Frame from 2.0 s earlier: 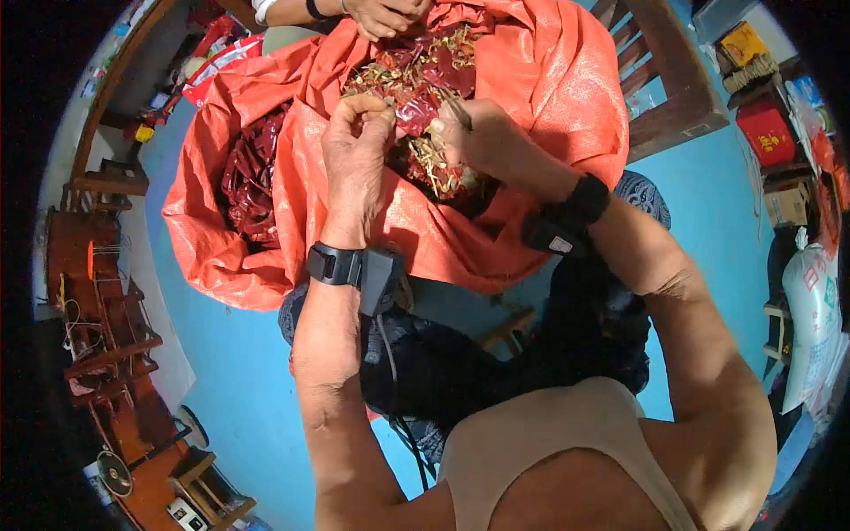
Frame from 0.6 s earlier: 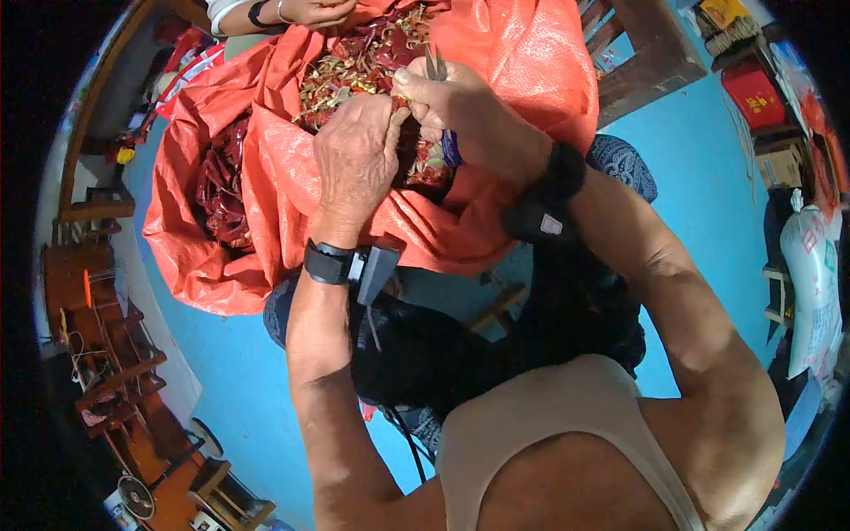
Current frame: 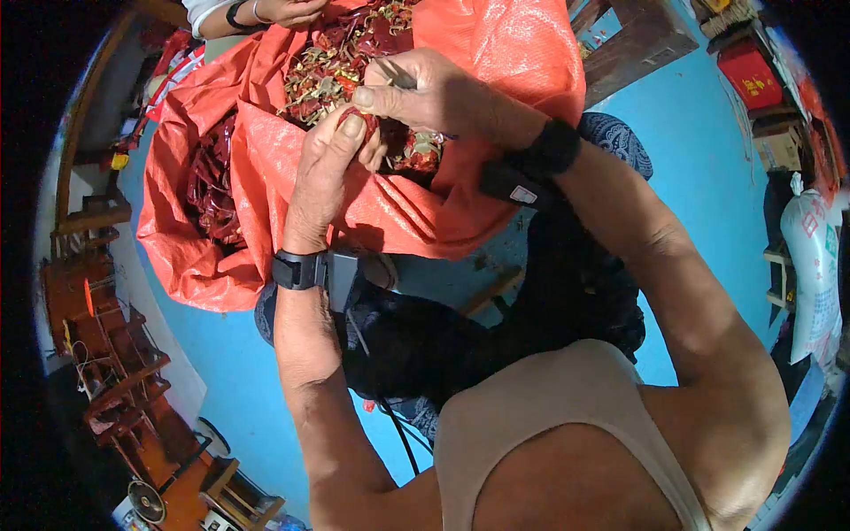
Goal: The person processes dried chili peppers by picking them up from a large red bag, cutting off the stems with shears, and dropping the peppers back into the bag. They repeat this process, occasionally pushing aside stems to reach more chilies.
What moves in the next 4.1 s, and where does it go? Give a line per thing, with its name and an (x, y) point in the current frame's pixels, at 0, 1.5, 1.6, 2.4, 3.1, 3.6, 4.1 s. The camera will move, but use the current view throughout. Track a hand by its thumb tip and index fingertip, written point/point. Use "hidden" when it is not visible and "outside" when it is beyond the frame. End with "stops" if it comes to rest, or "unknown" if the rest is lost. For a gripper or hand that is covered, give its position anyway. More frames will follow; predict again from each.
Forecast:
blue-handled shears: (404, 84) (437, 82) (439, 82) (439, 88) (432, 97) (420, 107) (463, 104)
pale dried leaf scrap: hidden hidden hidden (327, 82) (322, 67) (380, 87) (427, 72)
left hand: (353, 113)/(373, 121) (333, 156)/(313, 165) (297, 161)/(284, 171) (336, 93)/(327, 75) (303, 76)/(335, 57) (345, 81)/(328, 50) (303, 86)/(304, 73)
right hand: (356, 99)/(382, 113) (403, 64)/(393, 75) (401, 57)/(398, 68) (403, 63)/(395, 71) (399, 68)/(378, 83) (399, 52)/(364, 73) (437, 70)/(396, 59)

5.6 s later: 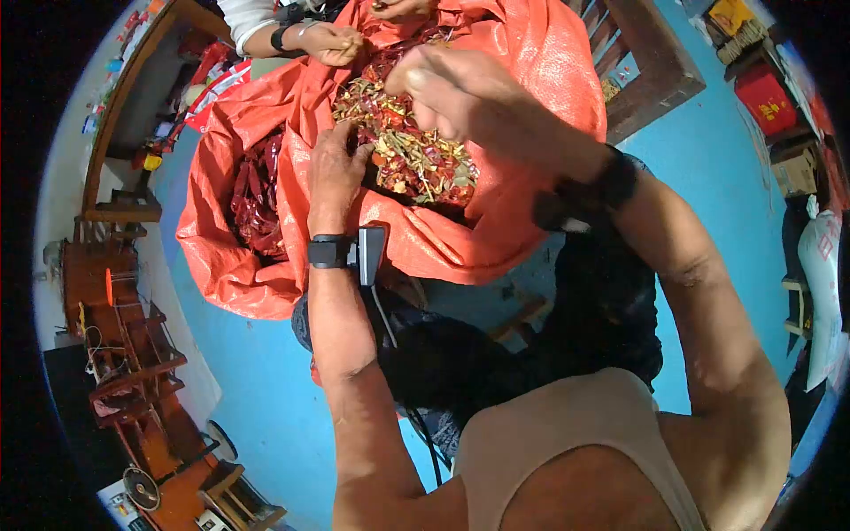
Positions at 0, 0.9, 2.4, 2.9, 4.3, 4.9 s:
blue-handled shears: hidden (445, 97) (458, 116) (432, 113) (435, 122) (449, 143)
small dried chili with stem: hidden (409, 113) (396, 127) (405, 144) hidden hidden
left hand: (364, 144)/(352, 124) (408, 124)/(403, 102) (383, 132)/(385, 129) (415, 160)/(404, 123) (396, 160)/(407, 128) (385, 131)/(386, 127)
right hand: (420, 78)/(418, 100) (414, 113)/(428, 120) (425, 107)/(431, 116) (409, 129)/(413, 138) (420, 134)/(428, 132) (414, 122)/(413, 134)

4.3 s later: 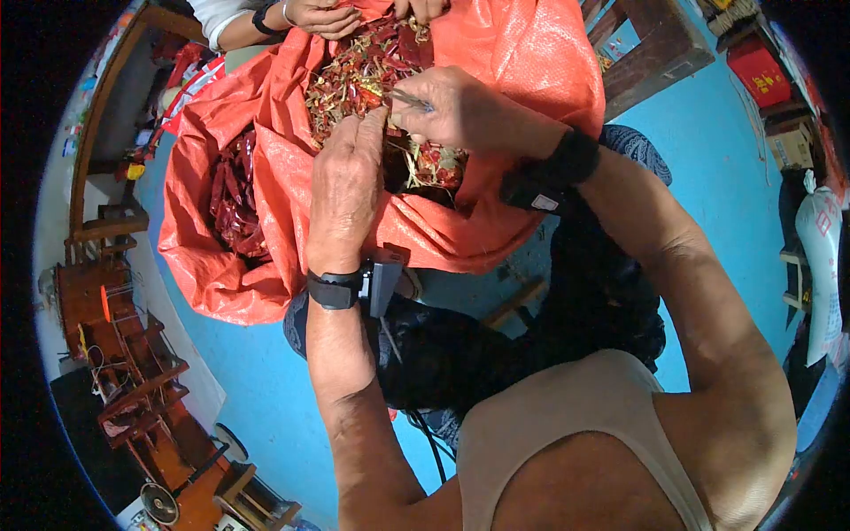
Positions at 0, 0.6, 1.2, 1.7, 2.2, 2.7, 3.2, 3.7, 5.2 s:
blue-handled shears: (414, 102) (430, 125) (412, 93) (420, 132) (543, 119) (667, 95) (710, 119) (395, 46) (414, 72)
yellowish dried chili piece: hidden (361, 112) (367, 122) (387, 172) hidden hidden hidden hidden hidden
left hand: (374, 147)/(383, 111) (358, 117)/(359, 112) (377, 125)/(376, 119) (392, 172)/(396, 190) (236, 159)/(215, 160) (395, 98)/(382, 83) (351, 103)/(346, 91) (347, 104)/(311, 65) (357, 99)/(377, 109)
right hand: (398, 116)/(407, 114) (389, 104)/(388, 117) (378, 114)/(384, 125) (385, 168)/(417, 179) (510, 127)/(498, 137) (669, 53)/(658, 52) (714, 85)/(693, 77) (372, 68)/(388, 74) (376, 90)/(397, 89)

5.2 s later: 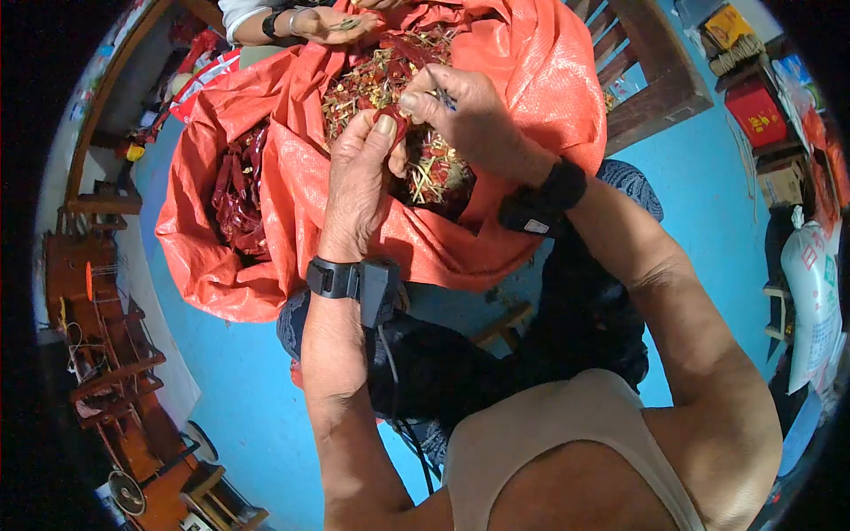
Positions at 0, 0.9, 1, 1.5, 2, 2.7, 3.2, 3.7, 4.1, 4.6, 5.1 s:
blue-handled shears: (441, 93) (481, 88) (484, 87) (491, 81) (461, 105) (481, 91) (464, 96) (473, 93) (486, 82) (436, 97) (451, 78)
orange dried chili piece: hidden hidden hidden hidden hidden hidden hidden hidden hidden (380, 110) (414, 117)
left hand: (385, 111)/(401, 123) (248, 137)/(244, 140) (245, 148)/(230, 146) (370, 120)/(368, 114) (325, 117)/(328, 115) (379, 103)/(380, 96) (339, 114)/(347, 109) (381, 116)/(379, 97) (382, 95)/(373, 77) (387, 110)/(380, 99) (397, 113)/(400, 102)
right hand: (403, 105)/(422, 106) (459, 49)/(448, 66) (464, 44)/(450, 62) (467, 51)/(456, 67) (420, 95)/(421, 112) (447, 70)/(431, 88) (429, 88)/(430, 105) (441, 80)/(427, 93) (451, 66)/(448, 88) (412, 107)/(430, 109) (419, 99)/(436, 106)

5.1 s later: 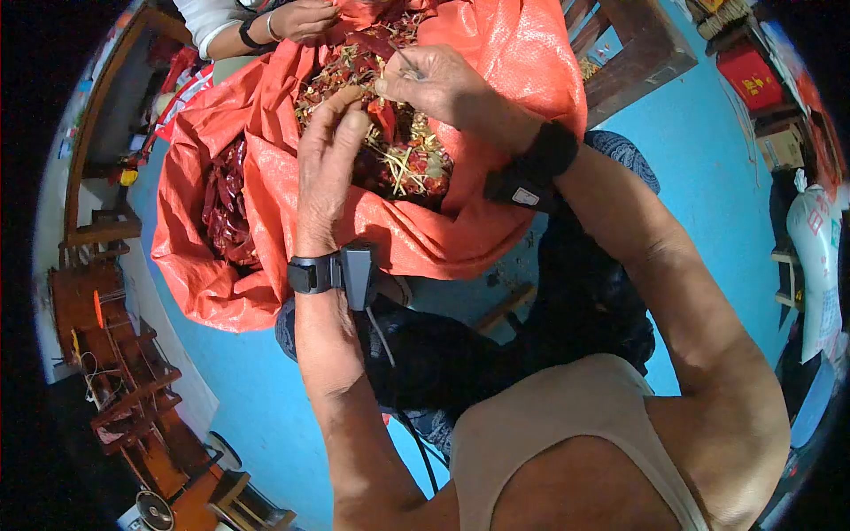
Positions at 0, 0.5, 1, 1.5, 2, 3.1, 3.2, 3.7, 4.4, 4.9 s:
blue-handled shears: (410, 66) (398, 89) (438, 107) (452, 67) (453, 69) (396, 83) (396, 85) (398, 87) (401, 102) (397, 103)
orange dried chili piece: (377, 112) (372, 123) (400, 112) (270, 124) hidden hidden hidden hidden hidden hidden
broad red dried chili: hidden hidden hidden hidden hidden (334, 128) (331, 131) (300, 131) hidden hidden
left hand: (358, 110)/(363, 98) (377, 115)/(400, 130) (411, 113)/(404, 110) (288, 131)/(276, 114) (378, 118)/(381, 103) (323, 133)/(316, 120) (316, 131)/(315, 122) (290, 141)/(298, 132) (236, 174)/(220, 181) (218, 178)/(210, 169)
right hand: (380, 93)/(399, 96) (366, 106)/(382, 112) (403, 57)/(421, 75) (410, 33)/(412, 54) (410, 41)/(417, 57) (369, 102)/(392, 115) (368, 103)/(390, 115) (370, 106)/(396, 116) (370, 114)/(397, 124) (373, 117)/(406, 129)

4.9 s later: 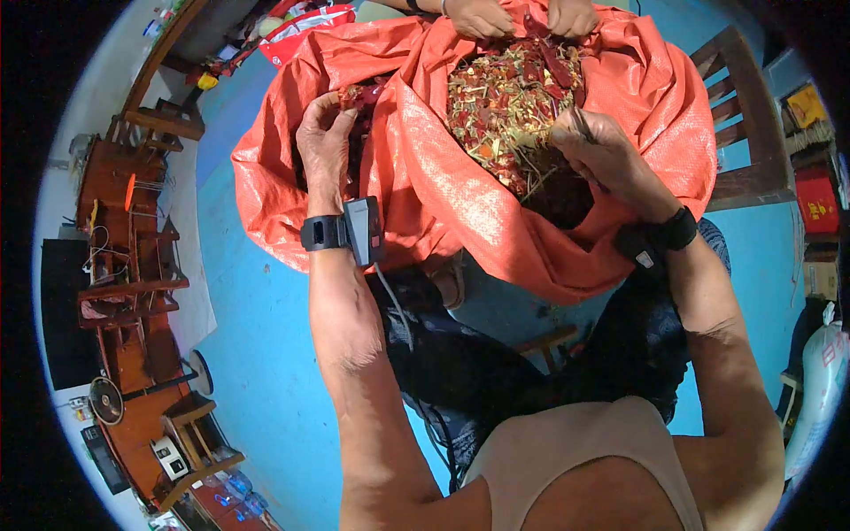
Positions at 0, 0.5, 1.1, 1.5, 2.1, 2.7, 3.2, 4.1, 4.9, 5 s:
blue-handled shears: (584, 130) (602, 128) (768, 192) (801, 230) (601, 127) (597, 145) (597, 147) (601, 147) (585, 151) (576, 140)
stubby red-orange chili: (353, 97) (414, 84) (554, 119) (577, 125) (534, 103) (542, 123) (543, 128) (546, 102) (530, 131) (528, 120)
left hand: (353, 109)/(347, 97) (429, 104)/(423, 86) (553, 113)/(557, 99) (580, 136)/(571, 102) (541, 117)/(536, 94) (550, 133)/(545, 116) (546, 134)/(546, 120) (553, 113)/(548, 110) (537, 140)/(536, 126) (536, 130)/(534, 116)
right hand: (560, 132)/(581, 156) (574, 119)/(583, 149) (788, 167)/(777, 164) (842, 226)/(824, 183) (590, 137)/(589, 105) (596, 151)/(598, 140) (590, 157)/(593, 149) (593, 122)/(591, 146) (576, 153)/(583, 152) (572, 142)/(573, 150)

